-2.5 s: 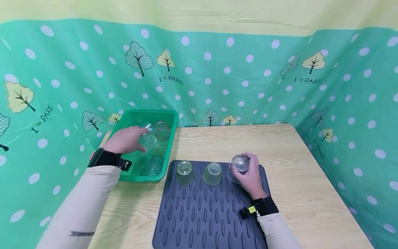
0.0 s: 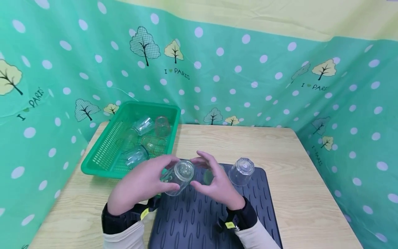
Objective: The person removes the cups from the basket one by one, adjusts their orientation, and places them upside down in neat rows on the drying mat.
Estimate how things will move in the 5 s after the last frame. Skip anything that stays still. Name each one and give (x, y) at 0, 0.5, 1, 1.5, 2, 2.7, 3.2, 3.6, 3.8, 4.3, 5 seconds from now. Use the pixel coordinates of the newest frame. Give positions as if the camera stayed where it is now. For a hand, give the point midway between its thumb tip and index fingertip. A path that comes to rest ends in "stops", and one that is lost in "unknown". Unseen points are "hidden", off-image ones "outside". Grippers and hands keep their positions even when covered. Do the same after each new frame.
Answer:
clear round glass: (179, 177) (182, 181) (184, 187) (184, 191) (184, 198) stops
blue tinted glass: (136, 156) (136, 156) (136, 156) (136, 156) (136, 156) (136, 156) (145, 160) (150, 161) (151, 162) (154, 164) (156, 168)
left hand: (177, 175) (182, 180) (178, 166) (160, 143) (142, 135) (151, 141) (150, 145) (141, 158) (139, 160) (138, 173) (139, 174)
right hand: (192, 167) (189, 171) (183, 177) (179, 187) (179, 196) (180, 197) (180, 196) (181, 196) stops

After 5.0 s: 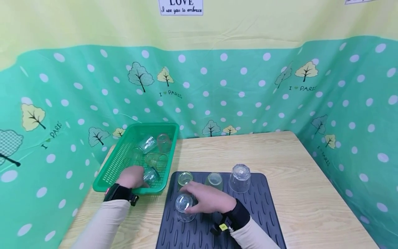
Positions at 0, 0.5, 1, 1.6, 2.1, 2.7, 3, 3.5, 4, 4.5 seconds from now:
blue tinted glass: (150, 176) (148, 159) (187, 168) (185, 168) (185, 168) (208, 191) (209, 198) (211, 199) stops
left hand: (142, 186) (143, 164) (180, 171) (176, 163) (169, 162) (174, 161) (175, 161) (163, 154) (176, 161) (150, 149)
right hand: (180, 203) (186, 178) (194, 168) (192, 168) (192, 168) (208, 189) (207, 198) stops

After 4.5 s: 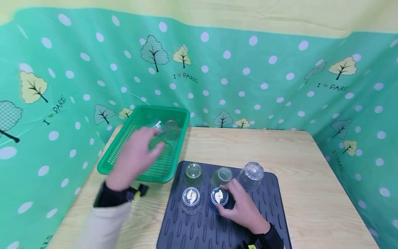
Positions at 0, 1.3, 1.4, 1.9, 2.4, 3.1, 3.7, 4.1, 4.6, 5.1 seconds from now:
green tinted glass: hidden (149, 141) (149, 141) (148, 143) (145, 126) (194, 189) (192, 181) (190, 181) (232, 182) (255, 208)
left hand: (161, 139) (140, 148) (140, 148) (138, 148) (139, 129) (184, 189) (184, 173) (183, 171) (182, 169) (175, 163)
right hand: (216, 198) (218, 199) (218, 199) (223, 194) (238, 179) (203, 185) (199, 182) (196, 182) (238, 187) (249, 205)

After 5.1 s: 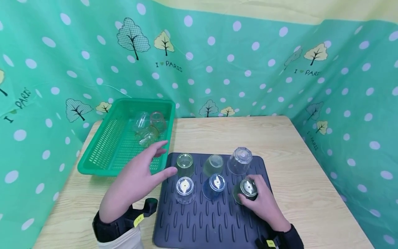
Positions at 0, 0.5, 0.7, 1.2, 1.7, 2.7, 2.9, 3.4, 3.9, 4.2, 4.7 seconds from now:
amber tinted glass: (148, 137) (148, 137) (148, 137) (148, 137) (148, 137) (152, 137) (154, 135) (153, 137) (166, 118) (202, 156) (194, 174)
left hand: (169, 154) (178, 160) (180, 160) (174, 155) (151, 125) (147, 137) (148, 137) (146, 139) (163, 123) (198, 159) (191, 176)
right hand: (241, 188) (240, 188) (241, 188) (242, 189) (242, 190) (239, 187) (240, 187) (254, 180) (270, 171) (229, 157) (202, 172)

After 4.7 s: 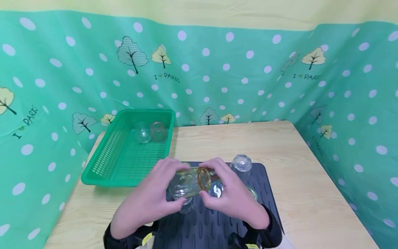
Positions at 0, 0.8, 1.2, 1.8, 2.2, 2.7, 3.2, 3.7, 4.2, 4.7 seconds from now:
amber tinted glass: (190, 183) (186, 185) (175, 220) (178, 232) (178, 232) (179, 233) (183, 233) stops
left hand: (185, 185) (183, 186) (173, 180) (172, 180) (177, 181) (173, 175) (160, 136) (157, 129) stops
right hand: (197, 181) (193, 185) (174, 221) (169, 236) (169, 236) (171, 239) (174, 228) (222, 193) (223, 177) (217, 179)

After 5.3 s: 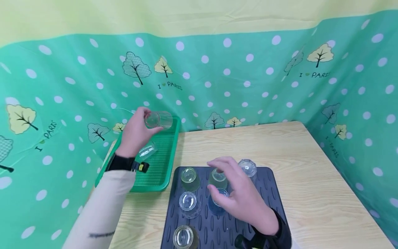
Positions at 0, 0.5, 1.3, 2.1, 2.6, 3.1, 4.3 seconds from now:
pink tinted glass: (159, 120) (191, 176) (186, 190) (210, 212) (217, 229) (216, 230) (219, 228)
left hand: (153, 121) (188, 177) (188, 189) (187, 187) (180, 181) (181, 182) (147, 152)
right hand: (206, 176) (193, 182) (184, 188) (213, 211) (214, 230) (213, 230) (216, 230)

